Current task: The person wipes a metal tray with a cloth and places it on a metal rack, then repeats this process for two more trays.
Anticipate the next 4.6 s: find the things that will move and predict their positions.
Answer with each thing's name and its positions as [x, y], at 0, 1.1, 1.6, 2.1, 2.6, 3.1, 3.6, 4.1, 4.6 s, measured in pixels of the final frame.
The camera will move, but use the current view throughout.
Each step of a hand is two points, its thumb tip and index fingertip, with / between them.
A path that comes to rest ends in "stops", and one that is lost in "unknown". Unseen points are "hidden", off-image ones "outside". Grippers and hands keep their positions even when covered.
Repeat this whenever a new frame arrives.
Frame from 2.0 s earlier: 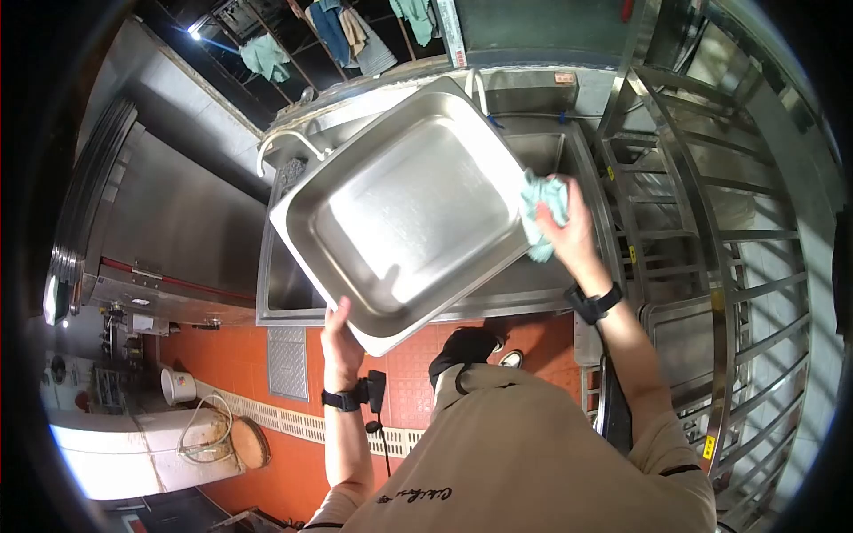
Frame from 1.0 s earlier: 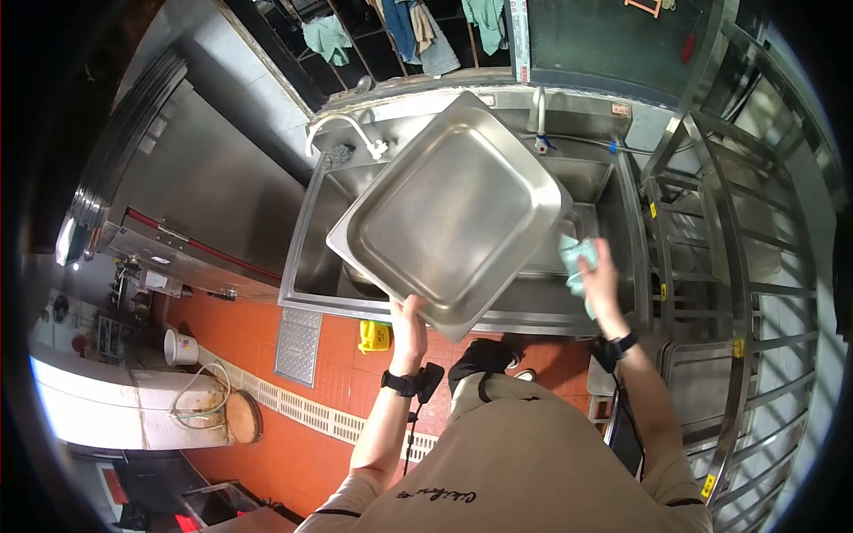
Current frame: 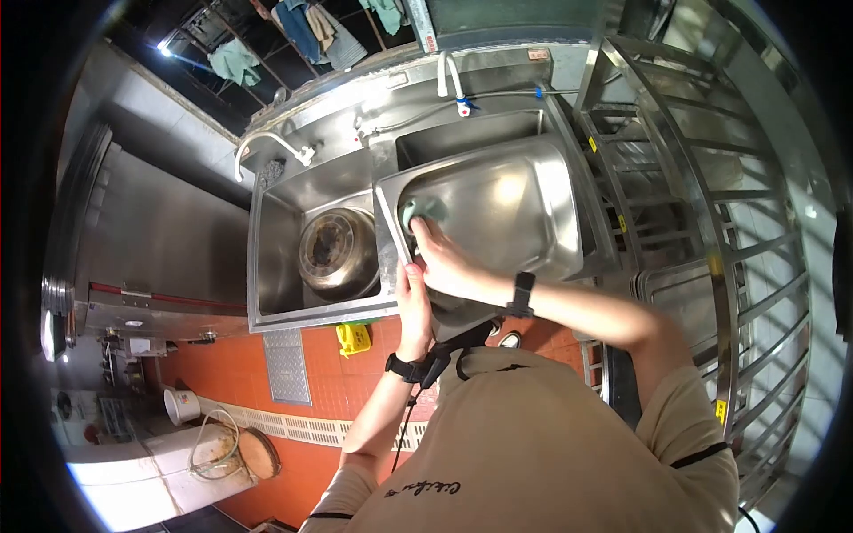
deep stainless steel pan: [482, 227] [448, 229] [442, 231] [460, 212] [437, 224] [432, 224] [411, 220] [452, 201] [417, 221]
light green cloth: [422, 215] [401, 269] [442, 180] [389, 169] [449, 171] [430, 189] [463, 233] [375, 190] [474, 214]
left hand: [404, 266]/[411, 257] [381, 272]/[385, 256] [408, 277]/[383, 250] [416, 262]/[398, 234] [410, 264]/[382, 236] [392, 253]/[369, 237] [368, 261]/[349, 244] [375, 269]/[379, 249] [383, 266]/[368, 250]
right hand: [416, 258]/[412, 232] [415, 281]/[394, 255] [447, 184]/[440, 165] [397, 193]/[393, 167] [437, 166]/[448, 146] [431, 215]/[426, 191] [468, 251]/[463, 226] [376, 195]/[394, 175] [475, 230]/[468, 208]

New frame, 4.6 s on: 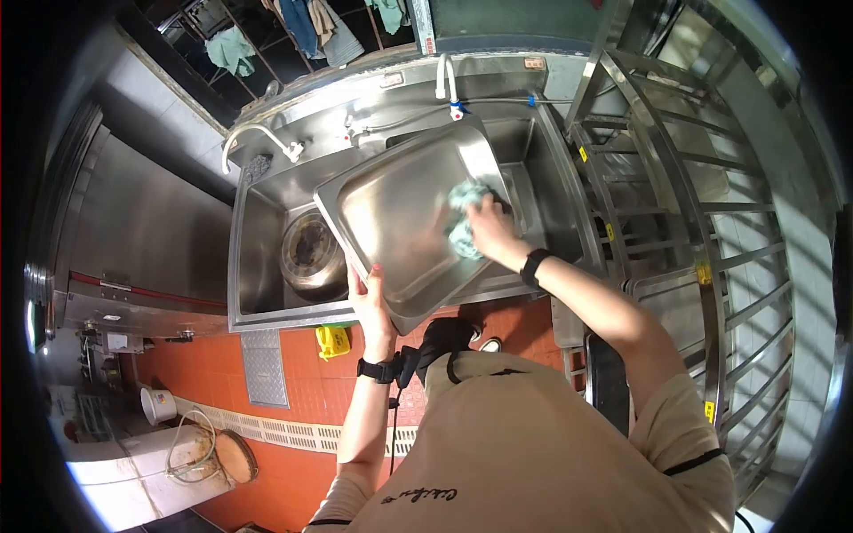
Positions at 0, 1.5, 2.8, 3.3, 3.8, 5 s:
deep stainless steel pan: [413, 221] [420, 163] [451, 228] [426, 225] [382, 182] [411, 176]
light green cloth: [468, 217] [407, 259] [472, 131] [525, 122] [507, 214] [418, 212]
left hand: [378, 266]/[361, 249] [382, 258]/[402, 247] [400, 300]/[401, 313] [342, 306]/[369, 301] [310, 242]/[343, 223] [376, 270]/[397, 263]
right hand: [469, 233]/[462, 211] [419, 281]/[417, 249] [479, 124]/[485, 94] [534, 115]/[531, 90] [495, 242]/[500, 209] [414, 256]/[407, 210]

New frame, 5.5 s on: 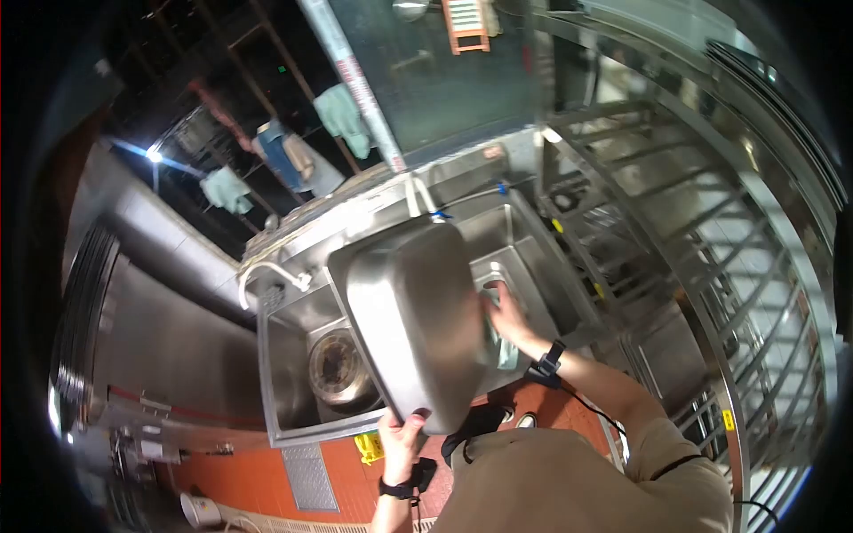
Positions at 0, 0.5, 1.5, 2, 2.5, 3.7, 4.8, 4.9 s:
deep stainless steel pan: [413, 320] [511, 333] [453, 319] [347, 396] [427, 350] [677, 475] [688, 463] [688, 463]
light green cloth: [500, 333] [582, 409] [555, 391] [491, 341] [488, 321] stops
left hand: [419, 412]/[415, 397] [491, 404]/[492, 397] [458, 380]/[452, 379] [354, 444]/[350, 446] [387, 400]/[395, 391] [672, 456]/[672, 445] [638, 330]/[627, 315] [641, 335]/[635, 313]
right hand: [488, 291]/[490, 290] [602, 369]/[589, 361] [562, 357]/[556, 357] [486, 306]/[495, 309] [472, 320]/[472, 314] outside [659, 420]/[664, 427] [669, 410]/[666, 424]

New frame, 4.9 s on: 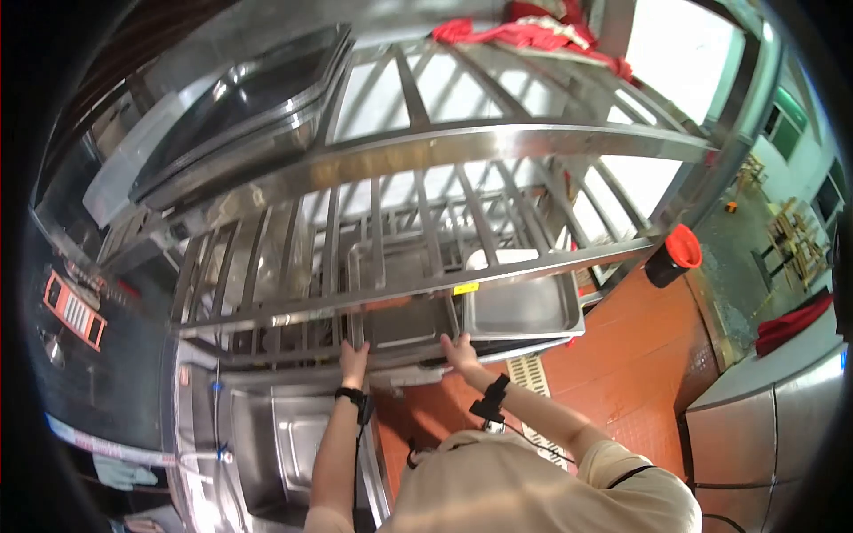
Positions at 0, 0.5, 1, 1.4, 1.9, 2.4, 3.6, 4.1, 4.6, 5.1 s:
stack of shallow silver trays: [400, 300] [399, 324] [391, 367] [389, 397] [349, 459] [506, 319] [611, 202] stops
large dark baking tray: [247, 109] [247, 109] [247, 109] [247, 109] [247, 109] [247, 109] [247, 109] [245, 101] [240, 141] [266, 210]
stack of dark baking trays: hidden [245, 157] [245, 157] [245, 157] [245, 157] [245, 157] [245, 157] [270, 147] [288, 225] hidden
left hand: [363, 342]/[346, 338] [359, 373]/[346, 365] [361, 412]/[356, 409] [359, 454]/[353, 437] [372, 527]/[353, 514] [462, 419]/[422, 377] [574, 264]/[567, 240] [226, 156]/[203, 132] [241, 283]/[174, 262] [250, 508]/[178, 412]
right hand: [439, 337]/[459, 336] [440, 368]/[456, 356] [438, 395]/[454, 377] [442, 422]/[450, 406] [441, 468]/[431, 439] [585, 341]/[580, 319] [632, 266]/[642, 243] [563, 301]/[545, 289] [451, 138]/[343, 197] [428, 267]/[385, 248]

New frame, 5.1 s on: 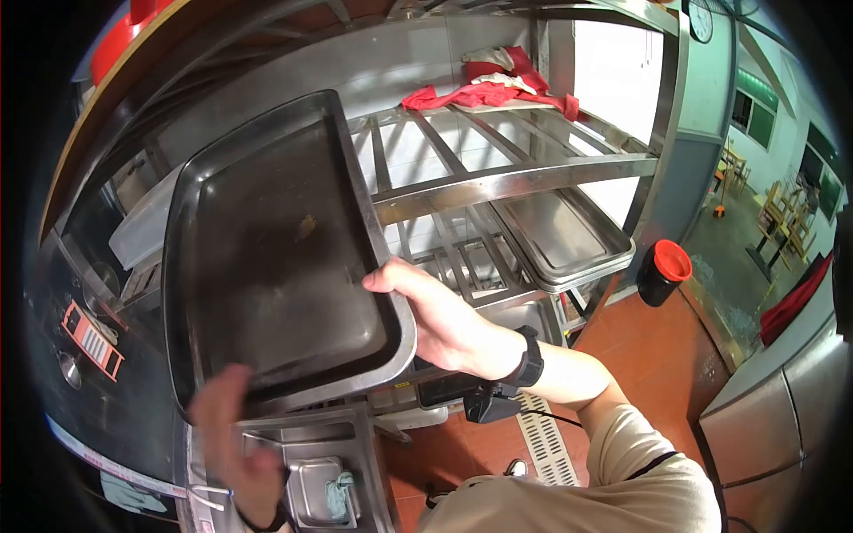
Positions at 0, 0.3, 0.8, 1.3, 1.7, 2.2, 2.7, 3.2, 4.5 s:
large dark baking tray: [277, 260] [289, 300] [318, 433] [418, 339] [455, 294] [446, 258] [438, 266] [439, 264] [296, 328]
left hand: [257, 432]/[218, 372] [242, 421]/[223, 394] [335, 528]/[312, 505] [360, 406]/[348, 375] [433, 372]/[427, 344] [449, 326]/[433, 317] [389, 283]/[385, 272] [389, 295]/[372, 277] [251, 370]/[251, 360]
right hand: [375, 278]/[354, 273] [405, 356]/[373, 304] [410, 443]/[373, 399] [505, 355]/[487, 333] [523, 357]/[524, 330] [496, 309]/[502, 297] [494, 312]/[499, 298] [492, 312]/[497, 298] [347, 388]/[333, 373]

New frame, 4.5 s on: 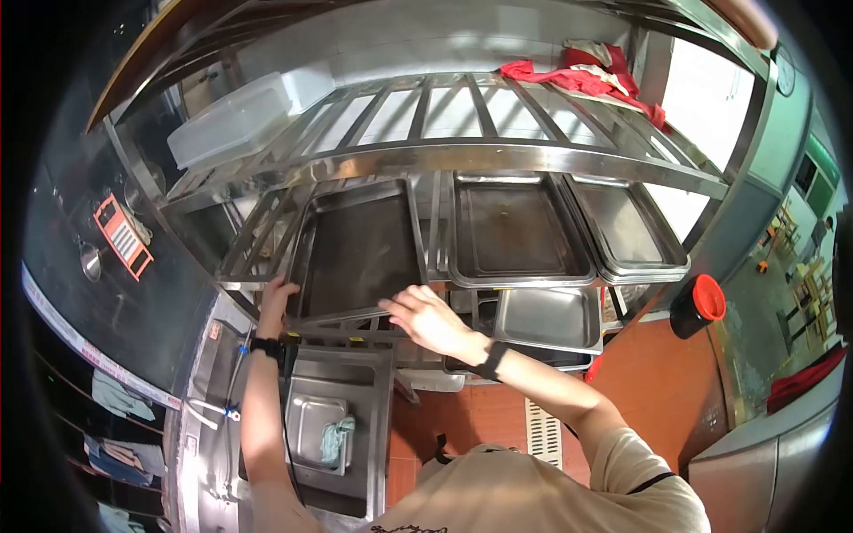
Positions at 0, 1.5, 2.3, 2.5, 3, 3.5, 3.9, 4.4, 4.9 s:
deep stainless steel pan: [548, 317] [548, 317] [548, 317] [548, 317] [548, 317] [548, 317] [548, 320] [470, 325] [426, 316]
large dark baking tray: [357, 253] [299, 250] hidden hidden hidden hidden hidden hidden hidden
stack of dark baking trays: [516, 228] [390, 244] [370, 242] [407, 235] [508, 226] [515, 231] stops
left hand: [293, 289]/[295, 279] [305, 293]/[306, 281] [303, 283]/[295, 270] [335, 270]/[329, 262] [446, 256]/[436, 245] [435, 274]/[430, 262] [486, 340]/[473, 332] [431, 352]/[416, 344] [382, 352]/[373, 340]
right hand: [399, 323]/[390, 304] [482, 287]/[492, 260] [435, 275]/[447, 263] [477, 270]/[488, 251] [545, 285]/[549, 265] [625, 293]/[626, 280] [602, 329]/[607, 324] [531, 328]/[534, 317] [481, 317]/[482, 313]

